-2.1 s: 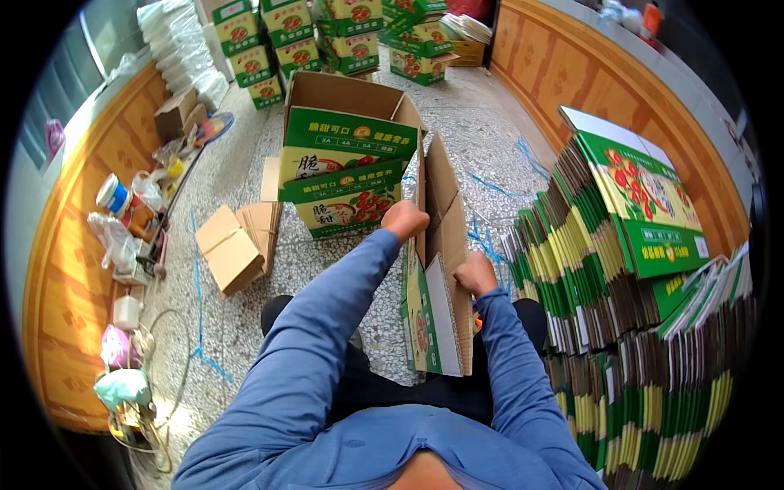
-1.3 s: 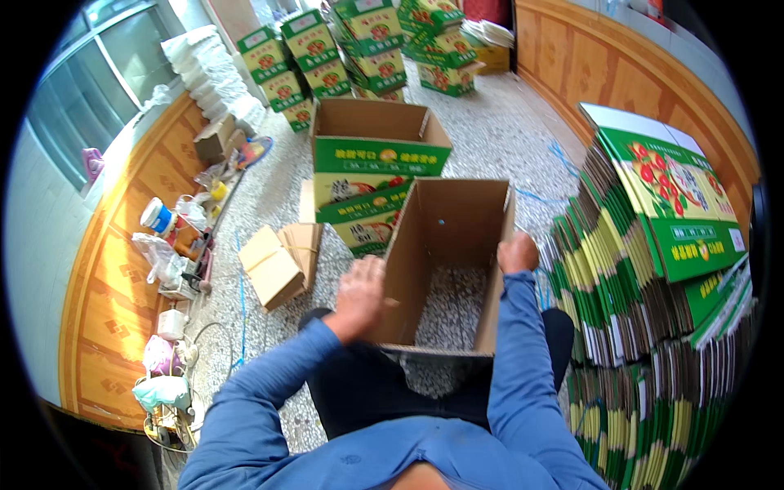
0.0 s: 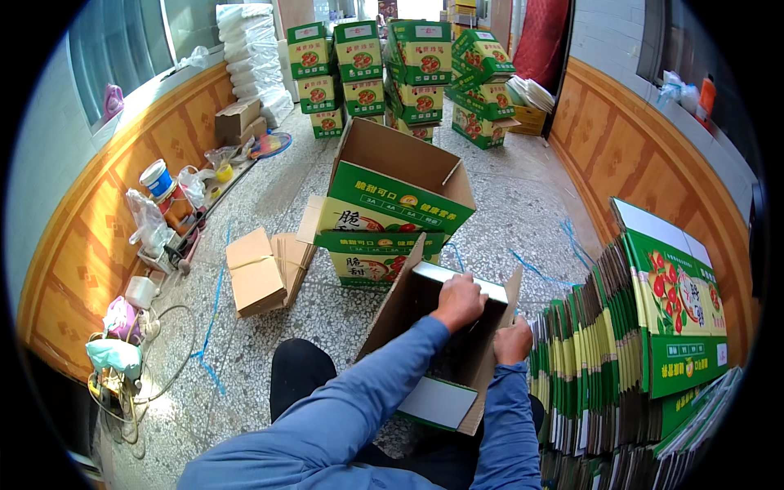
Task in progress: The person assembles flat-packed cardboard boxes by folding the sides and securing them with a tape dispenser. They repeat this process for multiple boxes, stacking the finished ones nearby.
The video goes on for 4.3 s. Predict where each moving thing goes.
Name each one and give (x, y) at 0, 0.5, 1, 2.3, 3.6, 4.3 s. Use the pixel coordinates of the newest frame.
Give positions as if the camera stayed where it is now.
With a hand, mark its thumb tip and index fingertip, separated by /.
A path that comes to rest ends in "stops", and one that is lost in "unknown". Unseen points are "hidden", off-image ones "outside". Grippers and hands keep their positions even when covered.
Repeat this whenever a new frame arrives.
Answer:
green and yellow printed cardboard box: (441, 337) (421, 337) (438, 341) (449, 340) (432, 341) (411, 348)
blue and orange tape dispenser: hidden hidden hidden (483, 395) (495, 314) (431, 319)
left hand: (483, 294)/(472, 294) (449, 299)/(449, 299) (428, 333)/(420, 309) (433, 330)/(438, 311) (443, 330)/(441, 306) (415, 295)/(431, 315)
right hand: (507, 329)/(508, 325) (473, 307)/(486, 297) (458, 316)/(474, 302) (514, 399)/(522, 395) (516, 323)/(519, 300) (449, 331)/(455, 306)

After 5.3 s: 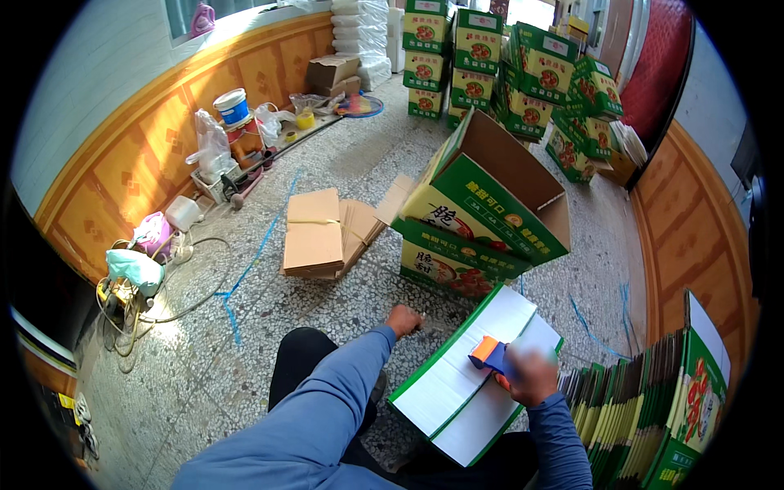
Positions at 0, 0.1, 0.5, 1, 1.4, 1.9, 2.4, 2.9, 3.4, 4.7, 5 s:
green and yellow printed cardboard box: (472, 380) (472, 380) (485, 380) (494, 384) (495, 378) (489, 374) (492, 372) (459, 351) (454, 341) stops
blue and orange tape dispenser: (495, 360) (495, 360) (506, 363) (506, 361) (569, 420) (521, 443) (467, 461) (555, 359) (511, 315) (473, 319) (470, 317)
left hand: (426, 320)/(421, 325) (433, 337)/(428, 339) (443, 356)/(437, 358) (527, 343)/(533, 313) (530, 344)/(536, 313) (528, 339)/(530, 312) (530, 329)/(522, 303) (443, 301)/(413, 297) (428, 297)/(399, 293) (461, 302)/(468, 317) (457, 301)/(456, 313)
right hand: (507, 376)/(513, 349) (505, 378)/(513, 352) (510, 382)/(519, 355) (505, 383)/(510, 356) (574, 438)/(574, 418) (501, 409)/(506, 400) (471, 468)/(473, 459) (554, 373)/(555, 373) (528, 334)/(536, 305) (477, 335)/(494, 312) (474, 338)/(492, 311)

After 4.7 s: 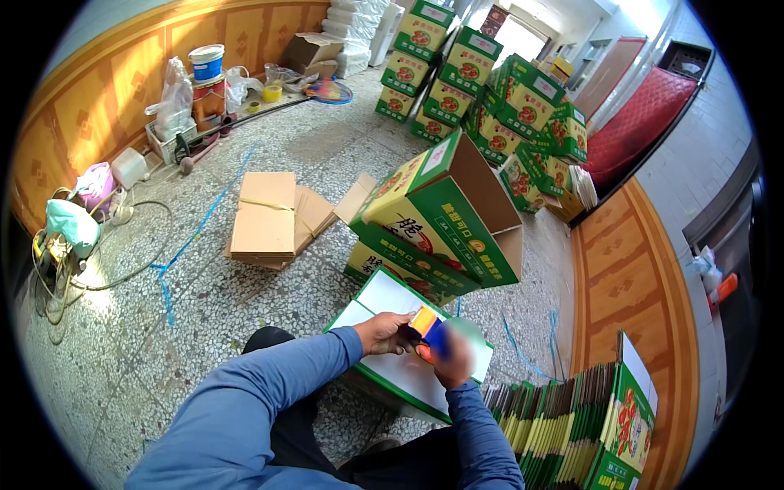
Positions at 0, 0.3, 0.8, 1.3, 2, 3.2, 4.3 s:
green and yellow printed cardboard box: (404, 349) (404, 349) (404, 349) (404, 349) (405, 350) (407, 350) (437, 345)
blue and orange tape dispenser: (430, 333) (430, 331) (418, 333) (414, 335) (442, 344) hidden hidden
left hand: (416, 314)/(422, 329) (411, 312)/(409, 324) (316, 262)/(309, 272) (337, 323)/(332, 322) (373, 288)/(352, 287) (374, 288)/(350, 288) (351, 296)/(366, 291)
right hand: (426, 347)/(446, 327) (424, 350)/(445, 326) (438, 342)/(436, 317) (429, 349)/(429, 321) (448, 362)/(448, 338) (453, 426)/(455, 423) (515, 409)/(509, 399)

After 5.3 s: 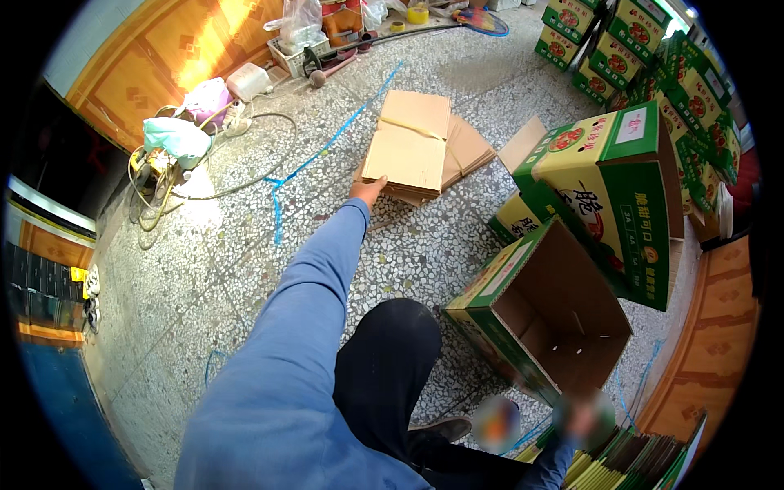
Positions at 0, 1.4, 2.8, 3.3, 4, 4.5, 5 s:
bundle of brown cardboard sheets: (408, 143) (315, 212) (310, 240) (300, 253) (264, 226) (322, 257) (346, 227)
yellow binding strip: (412, 129) (412, 129) (360, 210) (354, 204) (384, 206) (410, 205) hidden
single brown cardboard sheet: hidden hidden hidden hidden hidden (328, 253) (352, 216)
left hand: (391, 180)/(374, 179) (269, 233)/(267, 234) (263, 256)/(260, 252) (256, 278)/(245, 265) (203, 261)/(208, 254) (282, 294)/(289, 291) (315, 244)/(295, 240)
right hand: (580, 403)/(585, 398) (582, 408)/(589, 404) (393, 225)/(396, 229) (380, 212)/(391, 220) (400, 234)/(409, 233) (428, 308)/(429, 312) (443, 361)/(442, 363)

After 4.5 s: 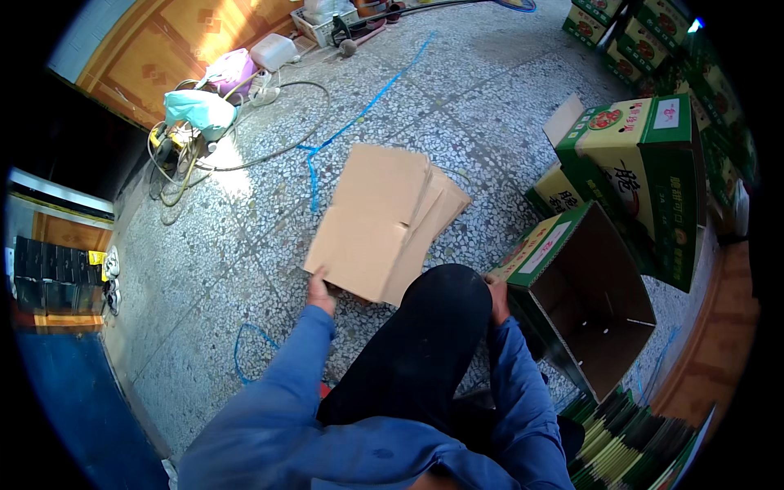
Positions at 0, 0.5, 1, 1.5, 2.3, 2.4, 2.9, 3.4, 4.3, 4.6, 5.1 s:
green and yellow printed cardboard box: (578, 300) (578, 300) (578, 300) (578, 300) (578, 300) (578, 300) (583, 298) (627, 346) (745, 254) (715, 213) (716, 211)
bundle of brown cardboard sheets: (370, 223) (396, 192) (410, 188) stops
single brown cardboard sheet: (368, 220) (393, 182) (390, 181) (439, 128) (606, 311) (600, 311) (575, 304) (613, 337) hidden hidden hidden
left hand: (320, 263)/(326, 260) (355, 211)/(333, 208) (378, 248)/(373, 235) (343, 119)/(341, 123) (558, 215)/(551, 213) (551, 211)/(543, 211) (529, 245)/(516, 236) (603, 277)/(599, 266) (726, 135)/(721, 127) (664, 91)/(655, 87) (652, 93)/(634, 85)
right hand: (473, 276)/(472, 280) (484, 329)/(482, 332) (499, 370)/(499, 367) (539, 372)/(543, 362) (618, 379)/(616, 373) (619, 376)/(615, 370) (591, 378)/(593, 382) (641, 423)/(638, 428) unknown

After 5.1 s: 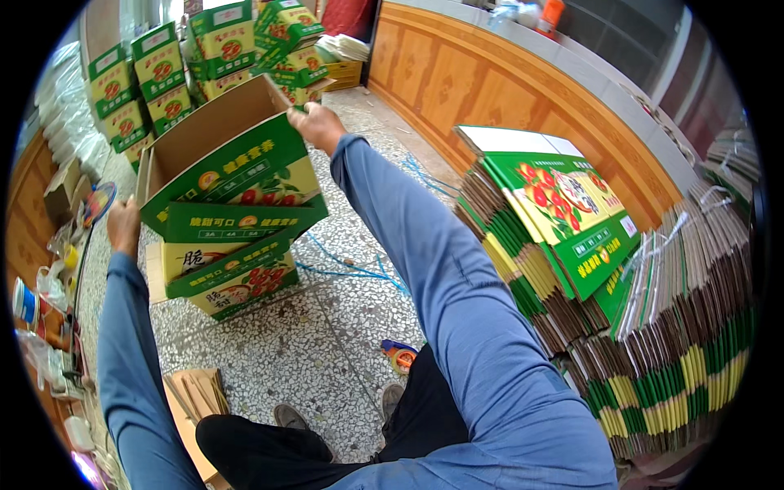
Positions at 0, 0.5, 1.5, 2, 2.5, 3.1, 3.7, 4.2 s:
green and yellow printed cardboard box: (551, 202) (577, 209) (569, 310) (554, 366) outside (352, 409) (367, 401) (357, 392)
left hand: (134, 198)/(130, 210) (186, 332)/(191, 333) (320, 220)/(347, 236) (359, 300)/(366, 275) outside/(137, 432) (352, 398)/(332, 391) (359, 298)/(344, 291) (334, 302)/(328, 296)
right hand: (295, 115)/(308, 116) (557, 263)/(576, 247) (555, 434)/(564, 418) (584, 368)/(578, 366) (410, 354)/(391, 354) (344, 322)/(347, 310) (348, 331)/(355, 311) (358, 343)/(365, 340)

